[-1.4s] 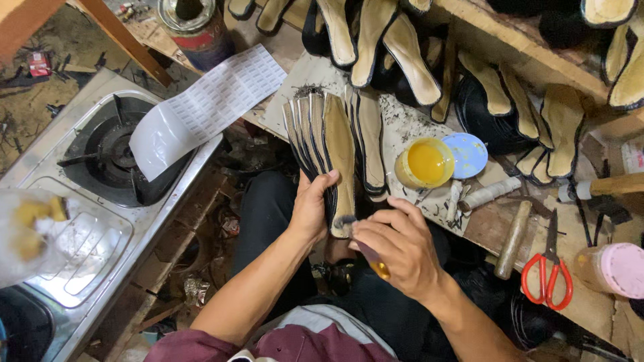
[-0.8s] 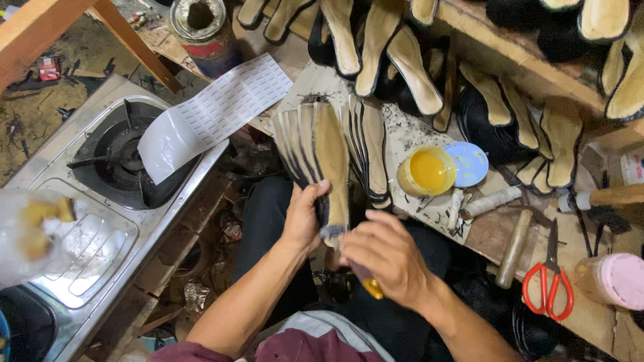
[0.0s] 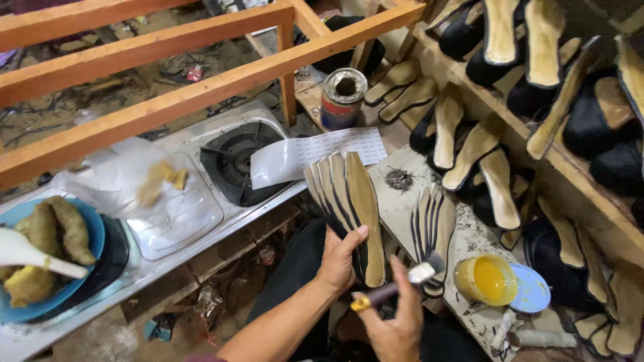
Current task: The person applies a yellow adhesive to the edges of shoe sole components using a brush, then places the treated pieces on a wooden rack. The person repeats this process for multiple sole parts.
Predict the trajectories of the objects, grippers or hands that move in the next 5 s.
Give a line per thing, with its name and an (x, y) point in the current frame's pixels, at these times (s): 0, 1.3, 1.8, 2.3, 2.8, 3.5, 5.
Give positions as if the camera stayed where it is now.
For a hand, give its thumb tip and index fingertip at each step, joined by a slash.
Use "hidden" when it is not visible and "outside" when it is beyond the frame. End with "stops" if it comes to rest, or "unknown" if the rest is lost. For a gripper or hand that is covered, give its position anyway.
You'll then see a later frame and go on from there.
glue brush with yellow-tipped handle: (396, 286) outside outside (487, 253) (498, 271) (492, 295) (409, 336)
stack of tan insoles: (334, 201) (324, 216) (323, 213) (307, 216) (343, 242) (377, 275) (376, 240)
tan insole with black edge: (365, 216) outside outside outside outside outside hidden
tan insole with black edge: hidden (342, 223) (341, 220) (323, 230) (354, 266) (391, 295) (391, 255)
left hand: (362, 231)/(354, 208) (357, 228)/(335, 196) (353, 226)/(332, 193) (326, 233)/(329, 220) (347, 270)/(358, 256) (377, 307)/(392, 285) (384, 262)/(390, 241)
right hand: (363, 296)/(398, 269) (389, 12)/outside (395, 1)/outside (481, 249)/(481, 237) (484, 271)/(492, 273) (472, 293)/(474, 284) (402, 344)/(410, 332)

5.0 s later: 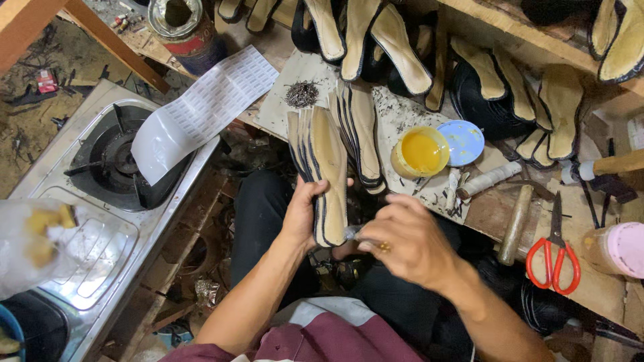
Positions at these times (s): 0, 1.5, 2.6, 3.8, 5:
glue brush with yellow-tipped handle: (367, 239) (419, 174) (371, 229) (346, 261) (387, 183)
stack of tan insoles: (309, 166) (330, 193) (314, 161) (297, 166) (284, 182)
tan insole with black edge: (330, 173) (345, 208) (338, 167) (321, 167) (310, 188)
left hand: (324, 184)/(326, 159) (327, 218)/(348, 195) (324, 179)/(330, 153) (312, 183)/(308, 150) (298, 210)/(293, 175)
right hand: (365, 249)/(366, 236) (401, 183)/(400, 171) (356, 236)/(356, 226) (339, 260)/(335, 246) (366, 189)/(367, 174)

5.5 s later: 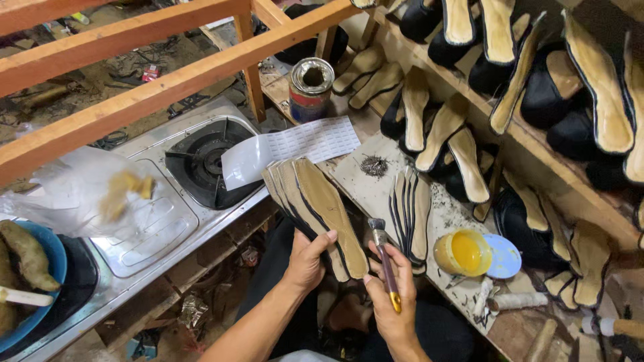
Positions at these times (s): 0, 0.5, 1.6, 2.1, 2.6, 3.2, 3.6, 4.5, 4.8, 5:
glue brush with yellow-tipped handle: (386, 263) (439, 178) outside (368, 62) (514, 237) (474, 249) (497, 269) (397, 276) (474, 267) (492, 262)
stack of tan insoles: (299, 211) (300, 225) (300, 221) (297, 221) (298, 230) (322, 258) (337, 259) (367, 264) (353, 262) (353, 266)
tan insole with black edge: (330, 216) (347, 116) outside outside outside outside hidden hidden hidden hidden
tan insole with black edge: hidden (306, 228) (306, 225) (303, 226) (303, 235) (327, 267) (342, 268) (371, 270) (357, 268) (356, 274)
left hand: (331, 234)/(326, 209) (314, 230)/(314, 219) (315, 226)/(317, 213) (306, 224)/(314, 216) (300, 241)/(307, 225) (321, 270)/(329, 251) (333, 273)/(343, 247) (356, 259)/(371, 248) (348, 265)/(362, 248) (347, 274)/(358, 253)
right hand: (368, 279)/(383, 249) (410, 191)/(436, 152) outside (353, 66)/(361, 49) (486, 231)/(488, 226) (465, 250)/(468, 249) (480, 269)/(475, 264) (381, 287)/(386, 278) (448, 264)/(450, 258) (479, 259)/(483, 255)

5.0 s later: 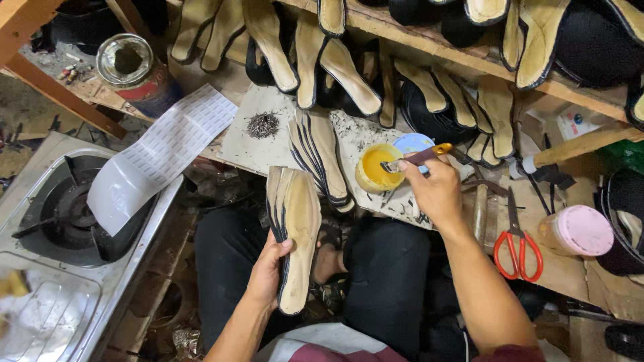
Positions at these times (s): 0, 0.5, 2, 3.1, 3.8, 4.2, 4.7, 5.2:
glue brush with yellow-tipped handle: (416, 159) (429, 163) (379, 191) (438, 155) (343, 219) (344, 241) (364, 237) (374, 185)
stack of tan insoles: (295, 231) (300, 229) (271, 218) (250, 194) (272, 195) (261, 195) (250, 194) (273, 209)
tan insole with black edge: (302, 237) (310, 233) (282, 221) (275, 198) (300, 195) (292, 193) (285, 192) (306, 214)
left hand: (290, 244)/(296, 215) (292, 241)/(297, 211) (268, 230)/(270, 204) (264, 207)/(267, 192) (291, 210)/(294, 189) (279, 205)/(286, 185) (268, 207)/(275, 185) (286, 228)/(297, 207)
right hand: (403, 162)/(406, 156) (414, 173)/(411, 166) (363, 206)/(362, 201) (421, 160)/(425, 153) (323, 230)/(325, 225) (334, 263)/(329, 254) (339, 259)/(340, 243) (348, 194)/(349, 184)

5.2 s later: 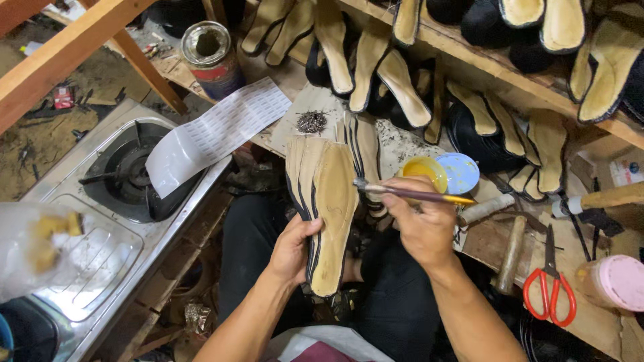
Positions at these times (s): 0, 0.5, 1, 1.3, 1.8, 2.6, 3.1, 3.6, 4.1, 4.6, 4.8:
glue brush with yellow-tipped handle: (413, 193) (379, 230) (368, 206) (373, 166) outside (239, 30) (338, 222) (449, 176) (443, 169) (414, 197) (411, 195)
stack of tan insoles: (307, 201) (253, 180) (246, 187) (267, 200) (273, 202) (272, 204) (291, 203) (301, 237) (306, 239) (340, 242) (345, 243)
tan insole with black edge: (335, 213) (293, 186) (300, 190) (284, 159) outside outside stops
left hand: (316, 221)/(330, 204) (287, 200)/(282, 178) (269, 193)/(273, 172) (249, 197)/(260, 179) (271, 190)/(277, 174) (260, 195)/(275, 186) (301, 203)/(307, 190) (299, 236)/(314, 226) (304, 240)/(318, 226) (337, 248)/(345, 219) (344, 253)/(351, 222)
right hand: (385, 198)/(388, 188) (366, 231)/(370, 212) (353, 229)/(367, 193) (354, 189)/(367, 147) outside (238, 46)/(225, 13) (329, 240)/(341, 209) (439, 180)/(440, 174) (434, 174)/(432, 176) (397, 209)/(398, 197) (390, 199)/(398, 191)

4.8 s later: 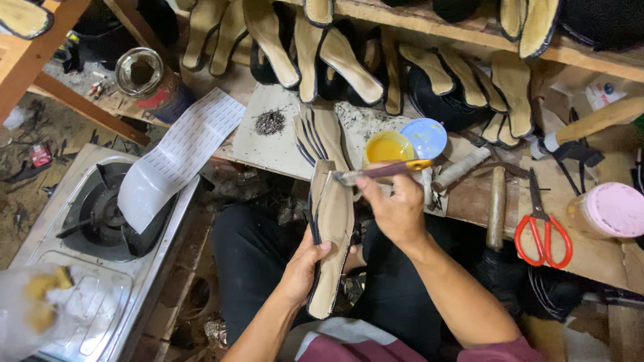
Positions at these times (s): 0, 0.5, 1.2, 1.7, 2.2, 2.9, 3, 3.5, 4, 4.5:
glue brush with yellow-tipped handle: (380, 172) (355, 208) (393, 204) (419, 142) (396, 174) (365, 217) (373, 209) (416, 151) (432, 146) (356, 214)
stack of tan insoles: (329, 234) (325, 215) (289, 197) (297, 214) (328, 225) (329, 220) (328, 218) (299, 211) (302, 218) (309, 199)
left hand: (329, 245)/(333, 212) (309, 216)/(340, 211) (283, 203)/(288, 177) (289, 219)/(294, 193) (316, 228)/(329, 205) (318, 223)/(331, 199) (317, 222)/(331, 199) (289, 211)/(296, 190) (297, 228)/(302, 199) (304, 211)/(307, 182)
right hand: (360, 182)/(367, 171) (346, 225)/(345, 217) (377, 215)/(377, 208) (409, 150)/(411, 146) (378, 184)/(379, 173) (359, 235)/(358, 225) (363, 224)/(361, 216) (396, 160)/(397, 155) (417, 155)/(417, 153) (348, 230)/(347, 222)

